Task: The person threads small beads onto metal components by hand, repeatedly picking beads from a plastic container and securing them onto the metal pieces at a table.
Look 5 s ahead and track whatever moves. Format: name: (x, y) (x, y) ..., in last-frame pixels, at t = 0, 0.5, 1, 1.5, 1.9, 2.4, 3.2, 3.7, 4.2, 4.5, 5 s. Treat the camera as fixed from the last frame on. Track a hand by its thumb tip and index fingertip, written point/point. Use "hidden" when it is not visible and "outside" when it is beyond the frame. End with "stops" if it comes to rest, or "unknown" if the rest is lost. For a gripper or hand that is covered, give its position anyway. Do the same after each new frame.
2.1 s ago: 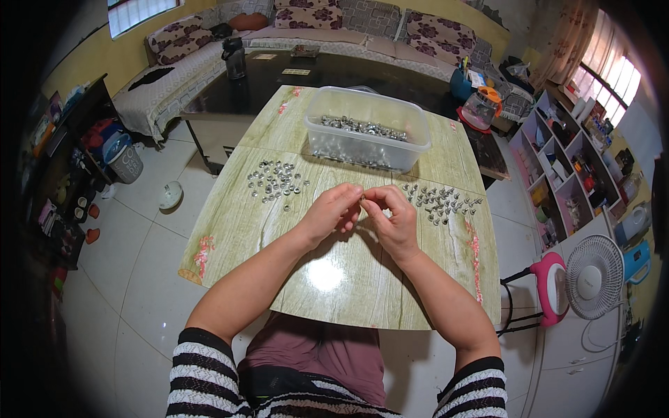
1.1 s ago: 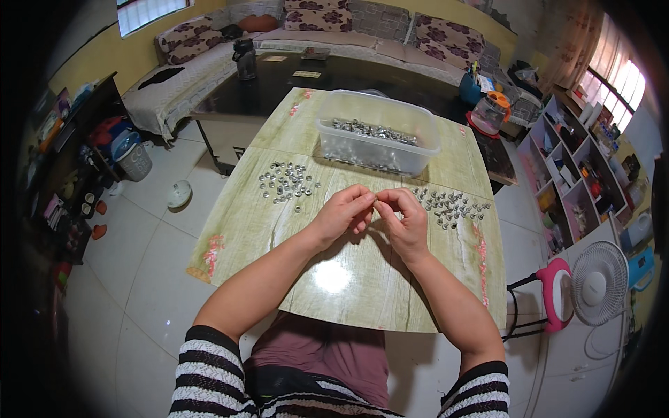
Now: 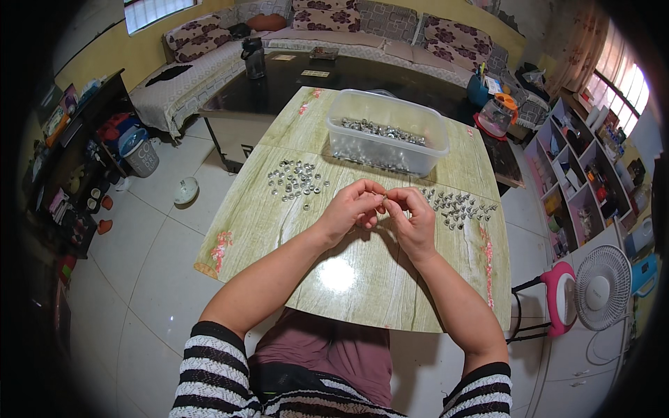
small metal pin stud: (384, 198) (380, 198) (384, 195) (385, 193) (384, 191) (380, 193) (380, 194) (379, 192) (409, 199) (439, 213) hidden
small round metal cap: hidden (377, 199) (377, 197) (377, 195) (386, 208) (280, 189) hidden hidden hidden hidden hidden
left hand: (379, 188)/(383, 198) (374, 186)/(378, 204) (379, 192)/(378, 200) (374, 188)/(375, 195) (382, 211)/(381, 204) (278, 194)/(280, 183) (321, 197)/(323, 189) (372, 184)/(374, 189) (404, 196)/(404, 195) (435, 211)/(437, 204) (432, 191)/(430, 183)
right hand: (387, 201)/(389, 196) (385, 202)/(388, 197) (388, 199)/(391, 196) (391, 196)/(393, 192) (390, 194)/(394, 191) (385, 197)/(389, 194) (383, 198)/(387, 194) (383, 199)/(388, 193) (478, 163)/(476, 158) (513, 178)/(510, 176) (486, 169)/(484, 165)

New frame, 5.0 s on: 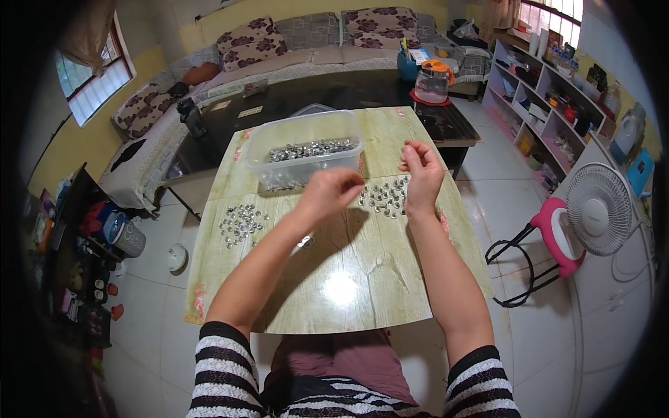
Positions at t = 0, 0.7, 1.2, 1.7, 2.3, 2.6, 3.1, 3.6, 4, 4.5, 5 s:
small metal pin stud: hidden hidden (324, 136) (319, 170) (311, 223) (311, 223) (317, 222) (322, 221) hidden hidden hidden
left hand: (361, 189)/(359, 182) (324, 167)/(330, 160) (325, 133)/(324, 139) (308, 220)/(308, 208) (309, 223)/(308, 222) (306, 226)/(310, 220) (314, 227)/(315, 221) (315, 224)/(315, 223) (316, 223)/(317, 226) stops
right hand: (408, 147)/(407, 144) (338, 197)/(338, 192) (340, 199)/(340, 193) (315, 227)/(312, 219) (317, 224)/(318, 221) (317, 222)/(320, 218) (323, 222)/(324, 218) stops

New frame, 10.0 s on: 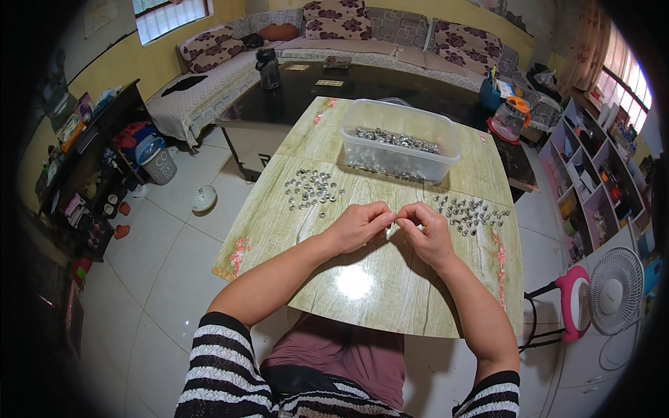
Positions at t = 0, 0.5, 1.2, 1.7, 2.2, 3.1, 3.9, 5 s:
small metal pin stud: hidden hidden (397, 218) (397, 216) (396, 216) (396, 217) (401, 208) (405, 201)
small round metal cap: hidden hidden hidden hidden (392, 215) (372, 204) (321, 196) hidden
left hand: (392, 218)/(388, 223) (393, 222)/(388, 221) (394, 217)/(391, 218) (394, 218)/(392, 217) (394, 214)/(391, 218) (387, 206)/(385, 204) (318, 201)/(320, 193) (404, 197)/(402, 200)

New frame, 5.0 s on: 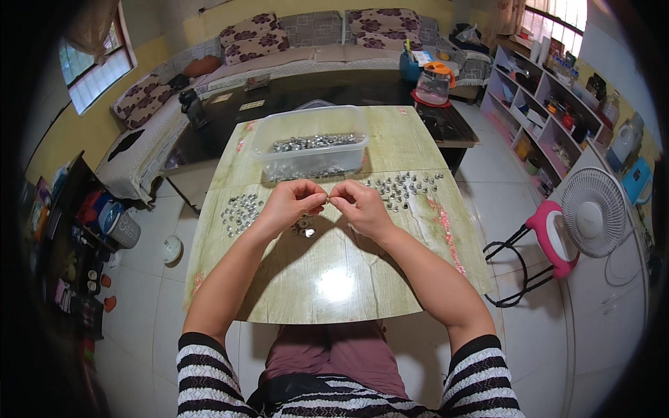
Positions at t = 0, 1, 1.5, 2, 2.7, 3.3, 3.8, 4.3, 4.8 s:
small metal pin stud: (327, 199) (422, 194) hidden hidden hidden hidden hidden hidden hidden
small metal stud with cap: hidden hidden hidden hidden hidden (318, 162) (323, 210) stops
left hand: (324, 195)/(325, 198) (415, 198)/(420, 191) (366, 150)/(366, 145) (289, 148)/(294, 137) (293, 150)/(293, 146) (313, 163)/(315, 164) (319, 209)/(323, 209) (325, 217)/(318, 216) (325, 217)/(318, 218)
right hand: (334, 200)/(337, 197) (486, 135)/(482, 135) (454, 137)/(451, 137) (422, 147)/(420, 149) (404, 155)/(403, 154) (364, 171)/(365, 168) (327, 213)/(325, 206) (330, 215)/(332, 211) (329, 218)/(329, 217)

